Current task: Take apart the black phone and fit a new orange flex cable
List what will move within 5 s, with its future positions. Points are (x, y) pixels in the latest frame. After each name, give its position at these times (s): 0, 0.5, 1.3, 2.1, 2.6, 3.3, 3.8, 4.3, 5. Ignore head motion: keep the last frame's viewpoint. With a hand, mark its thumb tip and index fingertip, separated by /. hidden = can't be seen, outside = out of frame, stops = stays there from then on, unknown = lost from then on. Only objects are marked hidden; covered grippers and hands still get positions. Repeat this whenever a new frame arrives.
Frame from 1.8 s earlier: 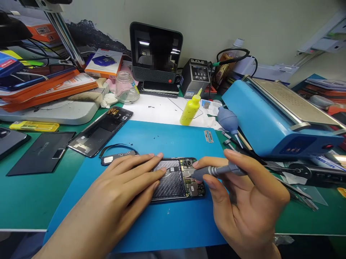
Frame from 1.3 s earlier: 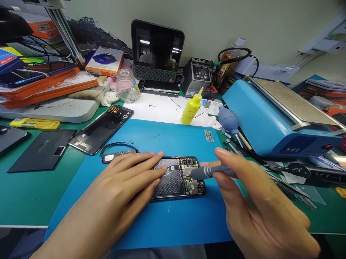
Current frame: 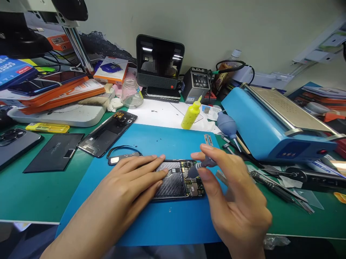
gray precision screwdriver: (201, 165) (209, 179) (199, 179) (214, 172) (207, 151) (198, 150) (194, 150) (193, 148) (198, 149)
left hand: (160, 181)/(171, 173) (160, 180)/(169, 174) (161, 180)/(171, 173) (160, 181)/(170, 173) (159, 180)/(169, 174) (147, 172)/(166, 155) (115, 149)/(129, 138) (105, 145)/(115, 134) (109, 147)/(122, 143)
right hand: (199, 168)/(202, 146) (198, 182)/(223, 147) (191, 180)/(203, 149) (201, 172)/(232, 137) (197, 158)/(216, 128) (196, 158)/(207, 128) (200, 146)/(195, 125) (199, 147)/(195, 126) (198, 151)/(199, 126)

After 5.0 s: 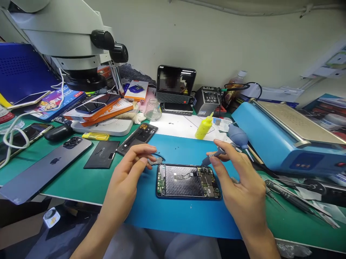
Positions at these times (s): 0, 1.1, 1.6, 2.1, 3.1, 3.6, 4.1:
gray precision screwdriver: (213, 157) (212, 156) (213, 155) (216, 156) (219, 155) (193, 154) (197, 152)
right hand: (212, 158)/(213, 139) (209, 155)/(219, 134) (210, 156)/(220, 135) (212, 158)/(220, 137) (215, 157)/(229, 138) (191, 155)/(188, 146) (195, 153)/(194, 144)

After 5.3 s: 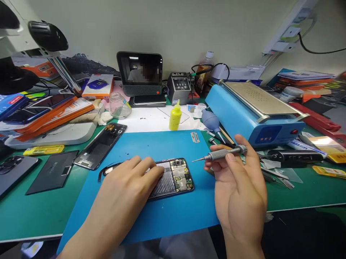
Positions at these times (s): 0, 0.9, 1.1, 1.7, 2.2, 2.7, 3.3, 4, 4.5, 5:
gray precision screwdriver: (221, 154) (210, 159) (206, 160) (203, 165) (201, 165) (206, 164) (203, 149) (200, 148) (193, 152) (195, 151)
left hand: (155, 171)/(159, 174) (175, 182)/(172, 188) (168, 183)/(174, 183) (170, 184)/(176, 183) (172, 188)/(175, 184) (170, 188)/(176, 177) (173, 193)/(184, 190) (172, 192)/(182, 192) stops
right hand: (228, 149)/(233, 134) (211, 154)/(217, 134) (207, 157)/(215, 133) (203, 163)/(212, 136) (202, 161)/(210, 136) (212, 159)/(217, 134) (194, 155)/(206, 131) (191, 156)/(201, 129) (197, 153)/(193, 132) (199, 152)/(195, 134)

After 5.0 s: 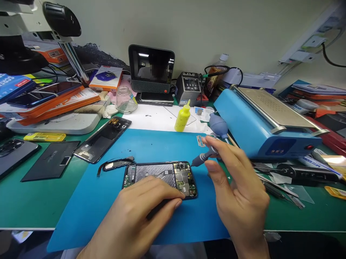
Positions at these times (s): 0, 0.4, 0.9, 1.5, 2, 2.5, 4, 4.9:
gray precision screwdriver: (204, 157) (205, 157) (207, 157) (213, 155) (255, 181) (254, 193) (240, 191) (238, 182)
left hand: (175, 198)/(186, 202) (177, 200)/(187, 201) (142, 151)/(142, 149) (152, 142)/(150, 148) (203, 192)/(183, 198) (192, 192)/(192, 201) (192, 199)/(189, 206) (187, 189)/(190, 180)
right hand: (208, 159)/(208, 138) (208, 159)/(207, 140) (212, 159)/(211, 142) (207, 160)/(223, 133) (230, 178)/(297, 152) (239, 191)/(291, 154) (232, 191)/(272, 154) (231, 180)/(290, 143)

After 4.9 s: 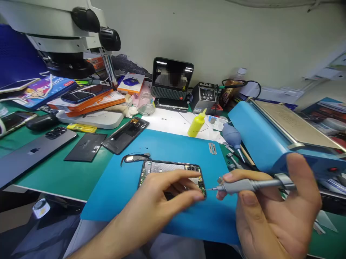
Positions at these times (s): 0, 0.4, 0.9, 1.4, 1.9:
gray precision screwdriver: (250, 186) (231, 170) (221, 168) (222, 174) (222, 169)
left hand: (201, 188)/(202, 181) (188, 170)/(187, 201) (186, 168)/(185, 201) (187, 170)/(186, 201) (133, 181)/(134, 195)
right hand: (243, 184)/(299, 155) (219, 175)/(243, 153) (212, 174)/(230, 150) (219, 174)/(234, 159) (215, 169)/(227, 152)

